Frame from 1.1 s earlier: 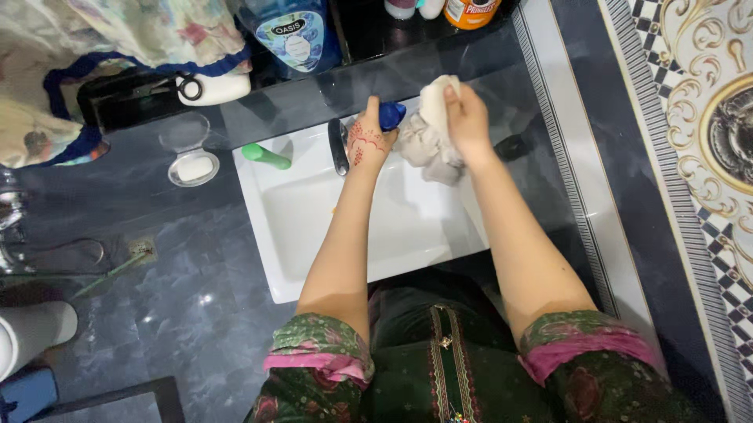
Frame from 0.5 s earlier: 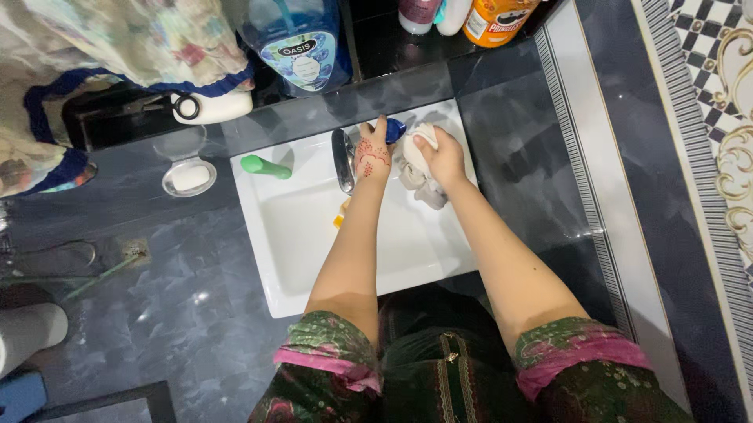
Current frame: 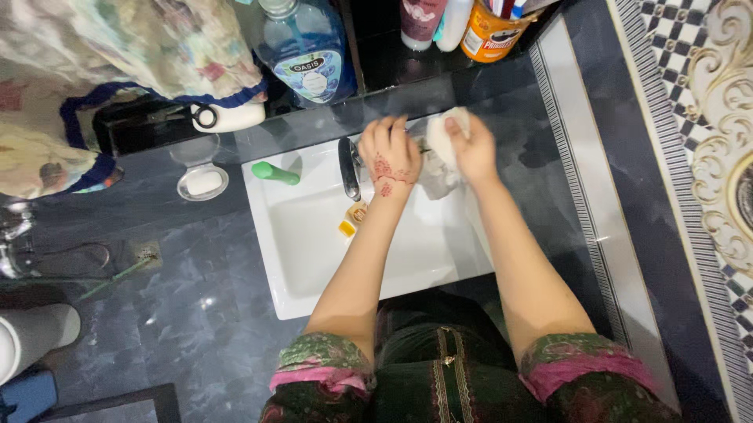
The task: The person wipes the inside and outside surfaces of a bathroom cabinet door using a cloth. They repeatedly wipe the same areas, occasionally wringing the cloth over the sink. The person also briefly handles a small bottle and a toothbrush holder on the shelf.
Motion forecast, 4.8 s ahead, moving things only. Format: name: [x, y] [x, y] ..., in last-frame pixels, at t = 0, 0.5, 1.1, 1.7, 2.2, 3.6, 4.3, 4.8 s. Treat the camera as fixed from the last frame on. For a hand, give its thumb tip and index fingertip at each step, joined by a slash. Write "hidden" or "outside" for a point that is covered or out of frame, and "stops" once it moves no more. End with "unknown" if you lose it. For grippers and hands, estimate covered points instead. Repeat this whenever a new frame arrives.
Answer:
off-white cloth: [440, 155] [461, 124] [459, 150] [393, 205] [328, 183] [459, 139] [449, 142] [442, 123]
pink tube: [420, 21] outside [419, 97] [318, 133] [252, 83] [238, 64] stops
white and teal bottle: [454, 24] [454, 24] [454, 24] [454, 24] [454, 24] outside [404, 45] [338, 145]
left hand: [408, 134]/[402, 110] outside [439, 100]/[415, 63] [359, 152]/[284, 90] [296, 106]/[235, 48] [443, 15]/outside [439, 50]/[410, 8] [381, 126]/[346, 101]
right hand: [449, 121]/[450, 115] [478, 69]/[473, 78] [446, 106]/[451, 82] [375, 171]/[371, 147] [298, 142]/[294, 111] [473, 82]/[471, 77] [468, 76]/[470, 57] [462, 58]/[483, 41]

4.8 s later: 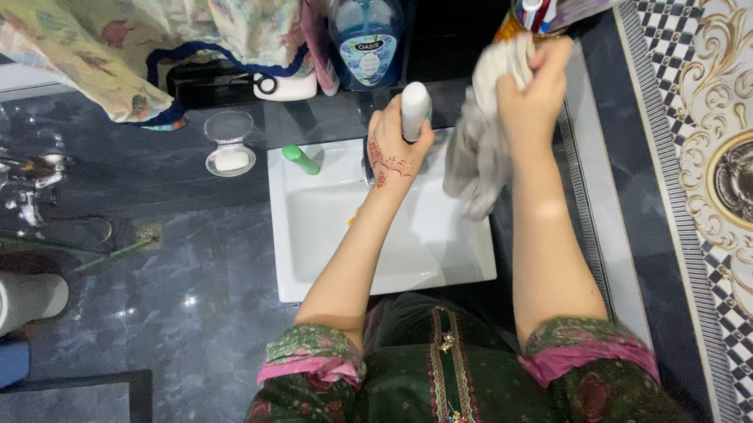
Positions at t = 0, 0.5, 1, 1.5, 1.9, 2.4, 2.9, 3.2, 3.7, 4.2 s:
off-white cloth: [485, 127] [472, 39] [461, 101] [470, 124] [471, 140] [476, 138] [508, 139] [525, 122] [540, 109] [538, 109]
white and teal bottle: [414, 112] [405, 100] [423, 84] [445, 20] [444, 12] stops
left hand: [428, 123]/[404, 94] [415, 121]/[391, 94] [425, 112]/[405, 80] [446, 54]/[422, 21] [460, 51]/[422, 19] [443, 95]/[438, 77] [488, 57]/[486, 11] [482, 32]/outside [443, 19]/outside [440, 34]/outside
right hand: [512, 73]/[534, 60] [443, 58]/[463, 26] [430, 78]/[426, 62] [460, 77]/[454, 66] [503, 75]/[493, 71] [474, 76]/[492, 90] [524, 61]/[529, 38] [571, 30]/[572, 14] [601, 47]/[640, 18] [572, 48]/[584, 3]

